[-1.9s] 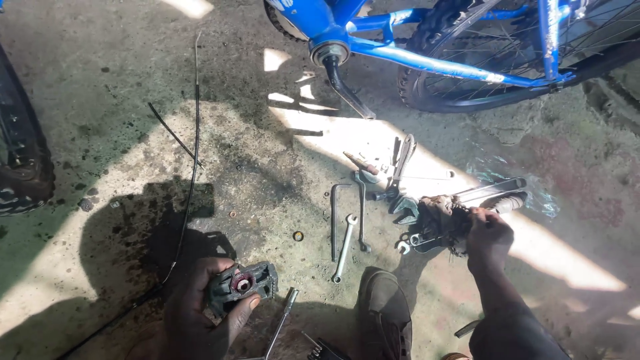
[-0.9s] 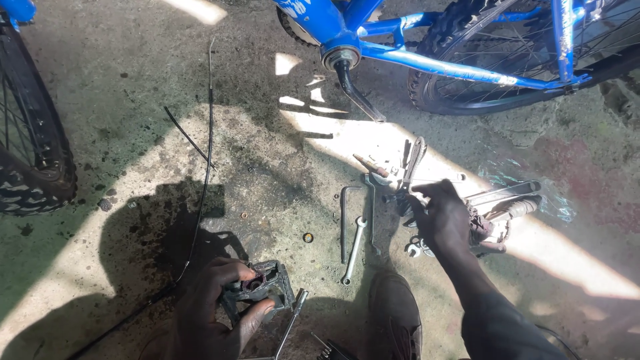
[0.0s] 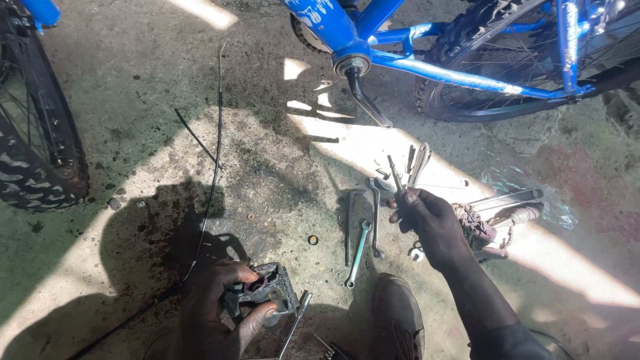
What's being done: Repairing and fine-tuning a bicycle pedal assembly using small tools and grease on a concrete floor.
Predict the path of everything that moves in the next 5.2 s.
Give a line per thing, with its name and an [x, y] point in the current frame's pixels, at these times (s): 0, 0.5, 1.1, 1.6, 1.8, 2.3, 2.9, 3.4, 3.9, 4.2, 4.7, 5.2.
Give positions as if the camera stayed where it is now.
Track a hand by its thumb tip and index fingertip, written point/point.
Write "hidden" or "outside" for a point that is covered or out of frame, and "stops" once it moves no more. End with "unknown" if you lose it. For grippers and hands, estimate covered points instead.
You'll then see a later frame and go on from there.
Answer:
black bicycle pedal body: [263, 290] [267, 289] [278, 301] [274, 302] [276, 301] [278, 301] [244, 261] [250, 259] [262, 269] [266, 268] [260, 268] [255, 276]
metal pedal spindle: [397, 179] [384, 222] [362, 259] [360, 265] [361, 266] [361, 267] [337, 288] [294, 293] [290, 293] [287, 293] [283, 295] [284, 310]
left hand: [274, 312]/[251, 282] [276, 310]/[256, 284] [277, 327]/[271, 307] [278, 327]/[265, 310] [267, 319]/[268, 295] [273, 327]/[267, 290] [223, 258]/[223, 251] [226, 256]/[235, 253] [241, 265]/[242, 263] [243, 265]/[245, 263] [241, 264]/[243, 261] [236, 272]/[238, 267]
right hand: [410, 194]/[395, 201] [397, 245]/[391, 238] [381, 278]/[375, 270] [381, 282]/[373, 276] [382, 281]/[373, 275] [382, 282]/[373, 274] [370, 307]/[370, 291] [323, 329]/[328, 312] [311, 325]/[315, 309] [306, 323]/[315, 308] [301, 323]/[310, 312] [298, 332]/[316, 327]

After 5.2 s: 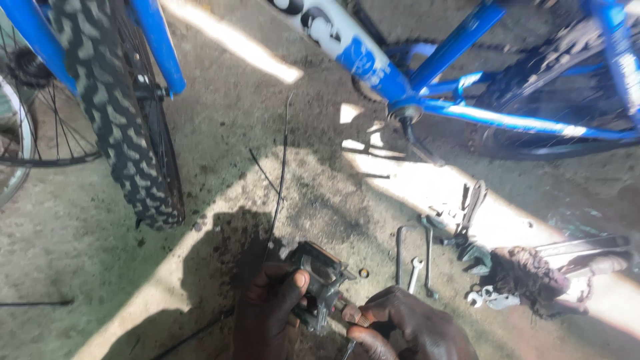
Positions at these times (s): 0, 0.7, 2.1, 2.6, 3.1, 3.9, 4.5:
black bicycle pedal body: [314, 285] [273, 326] [237, 336] [225, 292] [247, 256] [241, 225] [248, 223]
metal pedal spindle: [345, 308] outside [364, 340] [359, 313] [349, 280] [323, 270] [328, 273]
left hand: [298, 280]/[299, 276] [246, 327]/[242, 313] [206, 332]/[194, 328] [190, 290]/[181, 296] [218, 255]/[198, 251] [211, 227]/[195, 220] [212, 220]/[202, 220]
right hand: [353, 334]/[369, 333] outside outside/[387, 358] outside/[377, 322] [418, 269]/[366, 328] [345, 291]/[347, 311] [352, 293]/[346, 306]

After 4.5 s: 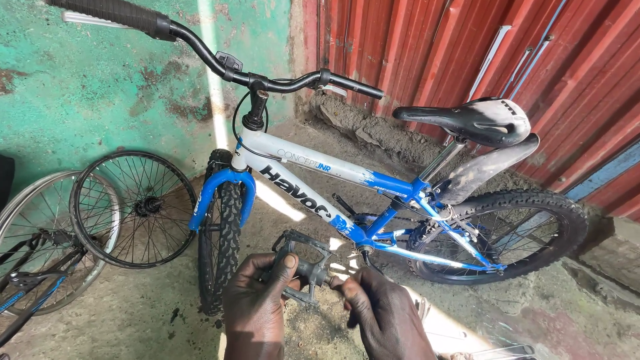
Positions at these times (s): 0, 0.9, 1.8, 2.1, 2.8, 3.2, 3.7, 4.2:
right hand: [344, 282]/[342, 304] [345, 280]/[342, 309] [334, 292]/[343, 288] [337, 293]/[344, 287] [345, 296]/[350, 285] [345, 297]/[352, 294] [348, 292]/[352, 302] [341, 297]/[351, 286]

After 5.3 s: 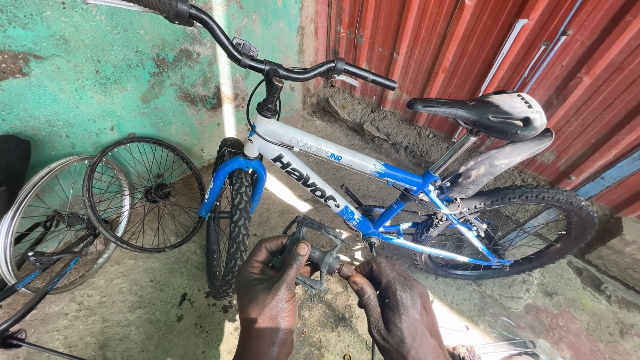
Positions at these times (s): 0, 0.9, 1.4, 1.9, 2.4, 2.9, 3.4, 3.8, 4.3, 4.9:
black bicycle pedal body: [314, 254] [338, 270] [338, 276] [342, 277] [359, 285] [374, 250] [397, 249] [404, 283] [415, 305] [389, 318]
metal pedal spindle: [345, 270] [339, 268] [336, 274] [341, 275] [358, 287] [373, 249] [396, 247] [400, 283] [413, 304] hidden
dirty crumpled rag: [463, 353] [463, 353] [463, 353] [463, 353] [463, 353] [463, 353] [463, 353] [463, 353] [420, 311] [452, 316]
left hand: [304, 251]/[296, 250] [351, 282]/[309, 251] [348, 294]/[311, 254] [350, 300]/[320, 241] [364, 312]/[346, 253] [305, 245]/[308, 257] [352, 339]/[352, 320] [400, 347]/[407, 327] [398, 327]/[413, 337] outside/[322, 348]
right hand: [353, 278]/[359, 289] [355, 298]/[353, 280] [361, 305]/[360, 272] [361, 302]/[360, 278] [374, 308]/[376, 288] [387, 270]/[391, 254] [410, 262]/[411, 250] [416, 298]/[415, 284] [425, 318]/[424, 308] [396, 328]/[396, 318]

